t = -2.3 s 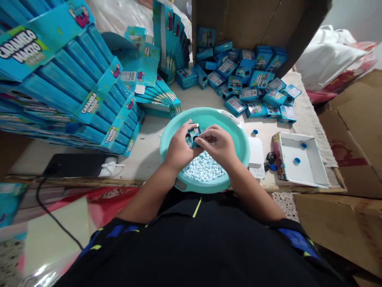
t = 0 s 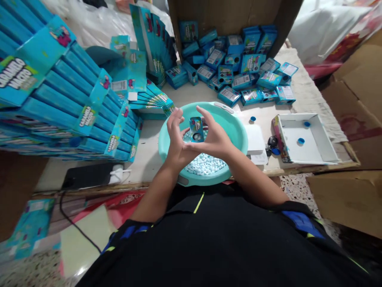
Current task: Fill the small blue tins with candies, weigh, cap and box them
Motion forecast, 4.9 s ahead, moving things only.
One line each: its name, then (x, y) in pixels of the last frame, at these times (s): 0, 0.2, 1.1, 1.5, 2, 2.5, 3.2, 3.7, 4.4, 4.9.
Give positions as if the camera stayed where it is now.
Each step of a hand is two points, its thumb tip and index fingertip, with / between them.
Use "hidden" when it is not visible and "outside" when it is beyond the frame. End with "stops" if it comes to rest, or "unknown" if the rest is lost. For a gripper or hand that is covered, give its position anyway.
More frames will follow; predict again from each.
small blue candy tin: (196, 129) (212, 113) (288, 115) (273, 125) (236, 124) (198, 138) (196, 117) (201, 119) (204, 120) (205, 121)
left hand: (210, 148)/(182, 111) (208, 149)/(190, 117) (204, 165)/(204, 154) (203, 165)/(201, 156) (207, 134)/(205, 127) (201, 127)/(201, 124) (179, 113)/(190, 111) unknown
right hand: (184, 145)/(195, 106) (193, 129)/(210, 94) (276, 114)/(311, 88) (260, 127)/(281, 105) (215, 142)/(247, 92) (194, 149)/(186, 115) (198, 121)/(204, 105) (204, 127)/(212, 100) (218, 110)/(210, 117) (218, 111)/(204, 133)

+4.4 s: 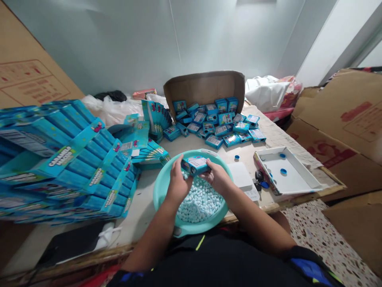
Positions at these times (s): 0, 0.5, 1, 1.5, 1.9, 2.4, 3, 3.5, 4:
small blue candy tin: (196, 166) (196, 167) (237, 161) (243, 164) (241, 162) (241, 162) (241, 162) (238, 159) (208, 161)
left hand: (194, 174)/(185, 158) (198, 179)/(184, 164) (209, 187)/(205, 170) (208, 207)/(210, 195) (205, 214)/(206, 204) (208, 208)/(205, 206) (210, 199)/(209, 188) (203, 160)/(208, 165) (189, 163)/(199, 161)
right hand: (205, 157)/(201, 162) (205, 158)/(197, 177) (238, 163)/(241, 153) (240, 170)/(247, 159) (267, 196)/(269, 190) (265, 195)/(266, 188) (253, 187)/(260, 171) (237, 169)/(235, 159) (204, 175)/(195, 174)

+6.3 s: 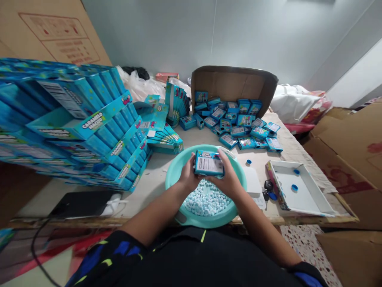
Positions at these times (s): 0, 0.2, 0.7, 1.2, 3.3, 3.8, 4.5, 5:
small blue candy tin: (209, 163) (208, 161) (224, 151) (262, 165) (261, 171) stops
left hand: (195, 153)/(203, 158) (197, 150)/(200, 161) (218, 166)/(212, 174) (214, 196)/(215, 191) (222, 189)/(225, 192) (252, 172)/(253, 173) (268, 165)/(269, 166) (271, 170)/(271, 172)
right hand: (206, 177)/(218, 151) (207, 177)/(211, 157) (225, 160)/(232, 150) (258, 167)/(265, 165) (280, 204)/(287, 197) (279, 198)/(283, 193) (278, 196)/(283, 192) (278, 197)/(279, 194)

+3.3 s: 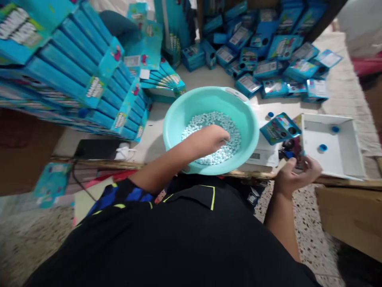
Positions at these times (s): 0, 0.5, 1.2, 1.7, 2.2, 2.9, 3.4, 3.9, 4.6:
left hand: (228, 143)/(230, 146) (272, 123)/(272, 125) (298, 115)/(298, 117) (301, 122)/(298, 125) (308, 123)/(306, 123) (281, 113)/(279, 108) (305, 116)/(301, 110) (313, 120)/(309, 115) (322, 125)/(312, 119)
right hand: (294, 161)/(307, 155) (295, 155)/(304, 150) (295, 154)/(303, 150) (295, 154)/(297, 152) (295, 154)/(298, 151) (296, 155)/(300, 152) (294, 155)/(296, 153) stops

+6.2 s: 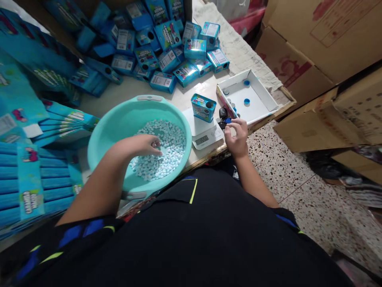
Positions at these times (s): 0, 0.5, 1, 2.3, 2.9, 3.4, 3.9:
left hand: (164, 155)/(157, 151) (153, 136)/(150, 132) (132, 166)/(110, 124) unknown

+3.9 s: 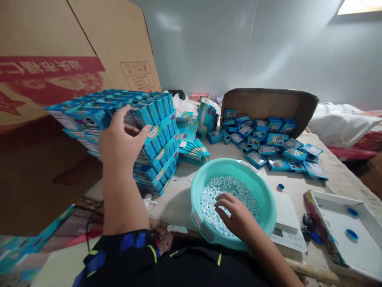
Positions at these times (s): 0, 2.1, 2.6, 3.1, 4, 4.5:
small blue candy tin: (256, 159) (272, 160) (219, 168) (216, 164) (224, 182) (228, 184)
right hand: (218, 209)/(214, 210) (269, 172)/(275, 163) (231, 185)/(226, 170) (225, 230)/(231, 206) (243, 162)/(241, 166) (244, 163)/(242, 168)

